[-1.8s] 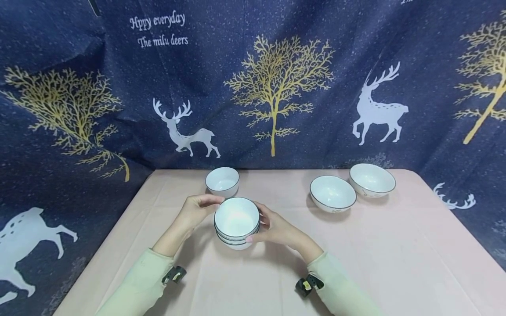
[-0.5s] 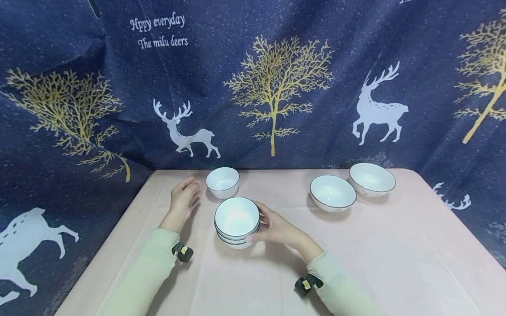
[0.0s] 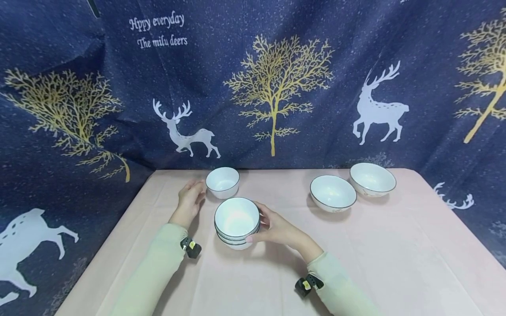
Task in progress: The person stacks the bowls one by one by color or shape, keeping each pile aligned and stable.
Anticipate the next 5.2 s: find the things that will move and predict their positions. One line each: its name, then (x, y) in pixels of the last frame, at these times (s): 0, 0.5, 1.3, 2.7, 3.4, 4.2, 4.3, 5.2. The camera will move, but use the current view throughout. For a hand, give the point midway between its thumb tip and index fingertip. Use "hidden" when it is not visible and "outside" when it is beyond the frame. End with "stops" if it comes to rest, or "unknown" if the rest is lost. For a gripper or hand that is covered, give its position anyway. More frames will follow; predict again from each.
small white bowl with dark rim: (223, 182) (223, 182) (223, 182) (220, 179) (219, 176) (225, 178) (227, 178) (235, 193)
left hand: (196, 183) (206, 183) (207, 184) (203, 182) (201, 179) (205, 179) (206, 180) (213, 190)

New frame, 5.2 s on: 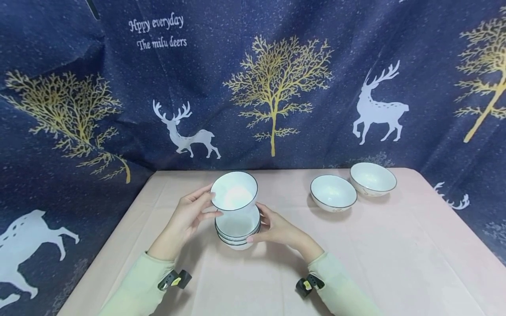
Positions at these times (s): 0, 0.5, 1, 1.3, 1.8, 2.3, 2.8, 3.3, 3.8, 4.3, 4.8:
small white bowl with dark rim: (235, 193) (237, 202) (240, 208) (240, 209) (239, 209) (239, 210) (237, 211) stops
left hand: (213, 190) (215, 196) (218, 201) stops

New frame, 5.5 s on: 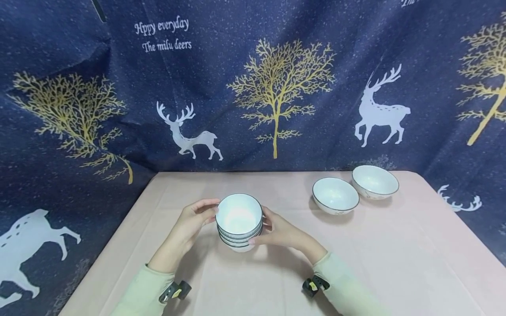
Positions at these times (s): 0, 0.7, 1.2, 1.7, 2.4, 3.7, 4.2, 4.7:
left hand: (217, 206) (218, 199) (223, 192) (239, 190) (276, 196) (307, 192) (317, 196) (318, 199)
right hand: (252, 221) (258, 221) (267, 215) (279, 210) (297, 204) (352, 185) (376, 179) (392, 173)

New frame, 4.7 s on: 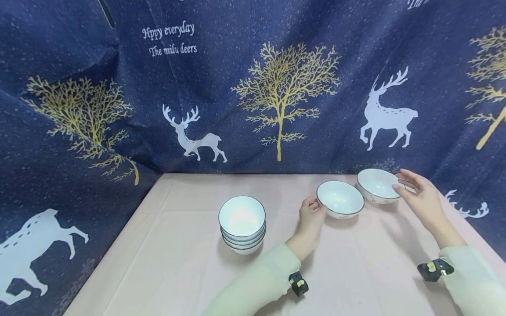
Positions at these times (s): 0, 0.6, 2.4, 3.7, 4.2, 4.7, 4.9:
wide white bowl with dark rim: (340, 199) (340, 200) (341, 199) (341, 203) (339, 206) (335, 209) (334, 210)
left hand: (322, 202) (322, 204) (325, 204) (325, 208) (322, 212) (318, 215) (316, 215)
right hand: (398, 177) (413, 175) (402, 191) (402, 191) unknown

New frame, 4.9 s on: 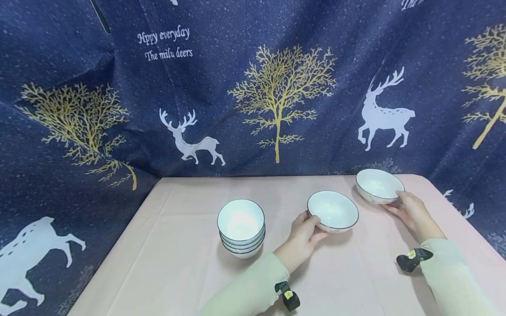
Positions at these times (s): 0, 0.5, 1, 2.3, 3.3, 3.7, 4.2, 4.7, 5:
wide white bowl with dark rim: (333, 212) (329, 216) (323, 222) (314, 233) stops
left hand: (315, 217) (310, 221) (303, 228) (296, 236) stops
right hand: (402, 191) (402, 191) (402, 191) (401, 191) (399, 190) (402, 190) (398, 189) (392, 190) (391, 189)

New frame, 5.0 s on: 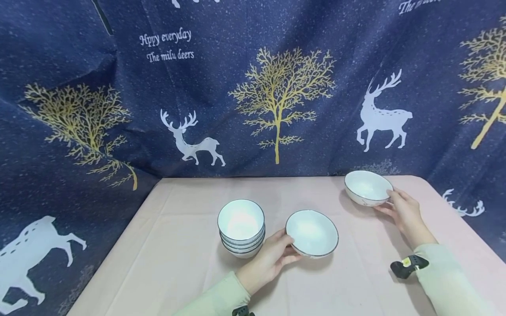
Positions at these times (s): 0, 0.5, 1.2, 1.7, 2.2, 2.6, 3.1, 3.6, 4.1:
wide white bowl with dark rim: (368, 188) (365, 187) (358, 187) (352, 189) (346, 190) (341, 192) (335, 197) (329, 204) (324, 211)
right hand: (389, 190) (387, 186) (381, 186) (375, 185) (366, 185) (362, 186) (356, 192) (350, 196) (343, 200)

